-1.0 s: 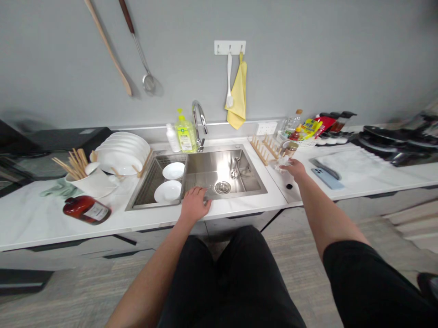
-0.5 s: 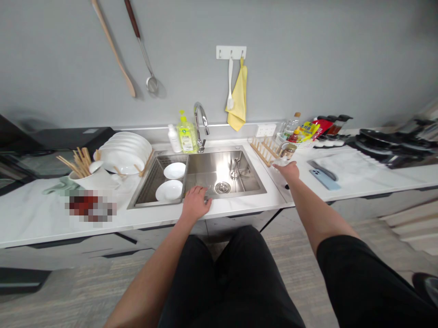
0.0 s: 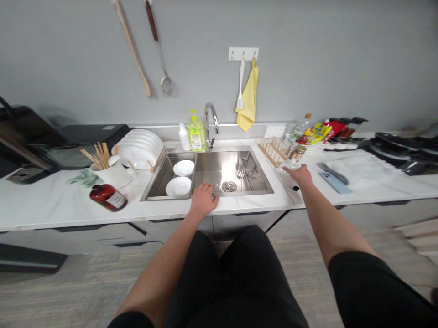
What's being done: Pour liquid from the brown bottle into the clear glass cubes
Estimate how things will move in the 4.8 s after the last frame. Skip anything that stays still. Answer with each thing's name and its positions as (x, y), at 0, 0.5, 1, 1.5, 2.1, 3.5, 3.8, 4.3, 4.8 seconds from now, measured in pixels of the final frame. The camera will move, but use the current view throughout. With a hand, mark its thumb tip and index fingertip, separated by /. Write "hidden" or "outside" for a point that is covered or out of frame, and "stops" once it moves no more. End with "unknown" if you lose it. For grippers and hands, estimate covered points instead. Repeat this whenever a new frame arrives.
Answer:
clear glass cube bottle: (139, 181) (139, 181) (163, 186) (193, 192) (232, 231) (236, 247) stops
white pump dispenser top: hidden hidden hidden (183, 197) (225, 226) (227, 248) (224, 243) (224, 246) (226, 246)
left hand: (216, 197)/(214, 188) (194, 187)/(191, 179) (144, 180)/(136, 172) (189, 198)/(188, 189) (226, 232)/(235, 223) (229, 256)/(236, 237) (230, 251)/(231, 223) (227, 253)/(236, 236) (230, 254)/(239, 235)

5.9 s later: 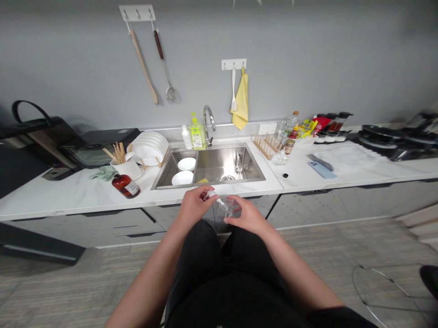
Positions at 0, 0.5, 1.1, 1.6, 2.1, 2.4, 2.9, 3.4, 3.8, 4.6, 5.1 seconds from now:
brown bottle with white label: (126, 186) (126, 186) (126, 186) (126, 186) (126, 186) (126, 186) (123, 184) (143, 175) (197, 164) (210, 165) (211, 165)
clear glass cube bottle: (231, 209) (232, 205) (230, 197) (233, 195) (232, 195) (231, 197) (231, 199) (238, 188) (231, 168) (226, 169) (226, 169)
white pump dispenser top: (212, 195) (207, 201) (175, 187) (148, 181) hidden hidden hidden hidden hidden hidden hidden
left hand: (218, 196)/(214, 192) (213, 200)/(206, 202) (178, 184)/(174, 188) (153, 180)/(151, 181) (152, 178)/(150, 179) (153, 178)/(146, 176) (137, 183)/(109, 184) (155, 177)/(141, 176) (204, 169)/(196, 160) (211, 171)/(208, 159) (210, 171)/(210, 159)
right hand: (225, 220)/(225, 199) (226, 213)/(227, 194) (225, 202)/(228, 188) (229, 201)/(232, 188) (228, 201)/(230, 188) (227, 203)/(230, 189) (228, 205)/(231, 191) (233, 194)/(236, 181) (227, 173)/(229, 164) (223, 173)/(225, 164) (222, 173)/(225, 162)

